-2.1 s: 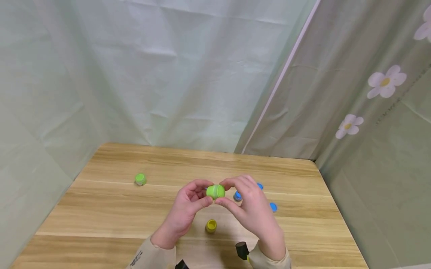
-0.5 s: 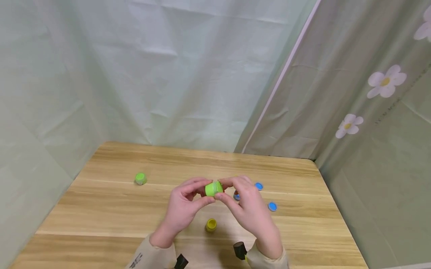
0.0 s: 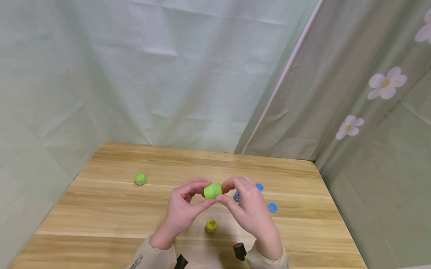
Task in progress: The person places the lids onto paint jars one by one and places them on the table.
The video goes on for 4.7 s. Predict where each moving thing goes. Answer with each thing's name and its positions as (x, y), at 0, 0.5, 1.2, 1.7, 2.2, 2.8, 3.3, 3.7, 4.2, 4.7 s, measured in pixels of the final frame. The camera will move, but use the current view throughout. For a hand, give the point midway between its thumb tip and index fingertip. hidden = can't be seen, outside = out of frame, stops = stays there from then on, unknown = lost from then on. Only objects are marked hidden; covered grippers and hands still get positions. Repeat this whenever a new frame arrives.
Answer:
green paint jar: (209, 192) (203, 186) (169, 181) (151, 177) (151, 178) (151, 180) stops
green jar lid: (218, 190) (209, 183) (171, 179) (154, 175) (152, 176) stops
left hand: (205, 193) (199, 186) (166, 179) (148, 175) (146, 176) (144, 178) (144, 176) (153, 178) (186, 207) (206, 227)
right hand: (210, 194) (224, 183) (225, 181) (225, 182) (222, 185) (218, 186) (219, 187) (227, 186) (252, 188) (259, 190)

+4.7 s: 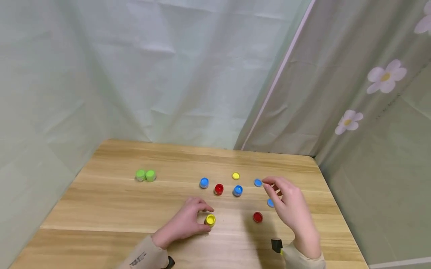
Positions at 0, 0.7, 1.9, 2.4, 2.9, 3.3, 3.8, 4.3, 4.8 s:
yellow paint jar: (210, 220) (209, 217) (193, 179) (190, 175) (196, 178) (199, 180) (202, 185) stops
yellow jar lid: (236, 176) (236, 176) (236, 176) (236, 176) (236, 173) (237, 171) (218, 181) (209, 183) (210, 188)
left hand: (205, 222) (206, 221) (189, 180) (185, 170) (190, 179) (192, 182) (196, 185) stops
right hand: (256, 185) (253, 184) (235, 173) (227, 175) (229, 174) (228, 172) (214, 187) (202, 182) (201, 187)

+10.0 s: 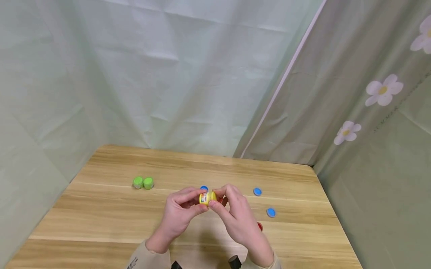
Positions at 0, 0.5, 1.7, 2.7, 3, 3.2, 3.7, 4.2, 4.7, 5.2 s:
yellow paint jar: (205, 198) (205, 198) (204, 196) (171, 184) (161, 185) (160, 185) (159, 181) (159, 184) stops
yellow jar lid: (213, 197) (214, 197) (209, 194) (173, 181) (162, 183) (161, 182) (160, 179) (160, 181) stops
left hand: (200, 199) (200, 200) (199, 197) (168, 182) (156, 184) (154, 183) (153, 180) (153, 183) (152, 182) (158, 175)
right hand: (204, 200) (204, 199) (204, 195) (221, 189) (221, 190) (220, 190) (219, 191) (217, 191) (218, 191) (224, 190)

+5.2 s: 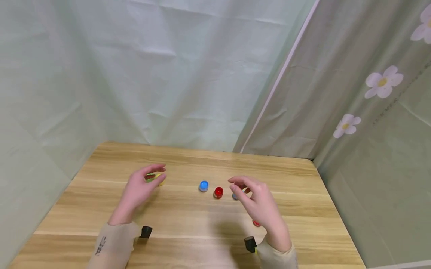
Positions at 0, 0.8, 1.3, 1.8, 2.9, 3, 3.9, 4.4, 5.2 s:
blue paint jar: (203, 186) (203, 186) (203, 186) (204, 186) (189, 177) (189, 177) (190, 173) stops
left hand: (158, 171) (189, 184) (196, 188) (197, 188) (184, 178) (183, 177) (182, 172) stops
right hand: (222, 185) (248, 187) (260, 191) (260, 190) (261, 190) (261, 190) (264, 190) (265, 193) (262, 206)

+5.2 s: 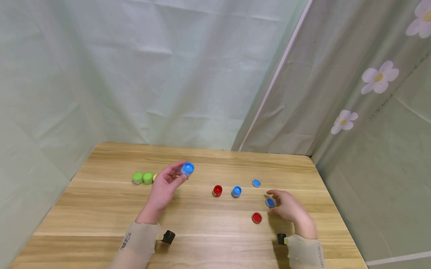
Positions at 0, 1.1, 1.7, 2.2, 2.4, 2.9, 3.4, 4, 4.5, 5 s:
blue paint jar: (187, 170) (189, 170) (190, 170) (202, 178) (206, 180) (207, 181) stops
blue jar lid: (270, 203) (267, 195) (254, 177) (224, 170) (219, 174) (214, 178) stops
left hand: (179, 169) (181, 171) (181, 170) (194, 178) (197, 180) (198, 180) (198, 181) (201, 184) (201, 183) (199, 181)
right hand: (261, 203) (258, 195) (247, 180) (213, 168) (208, 175) (204, 180) (204, 183) (203, 184) (211, 174) (205, 185)

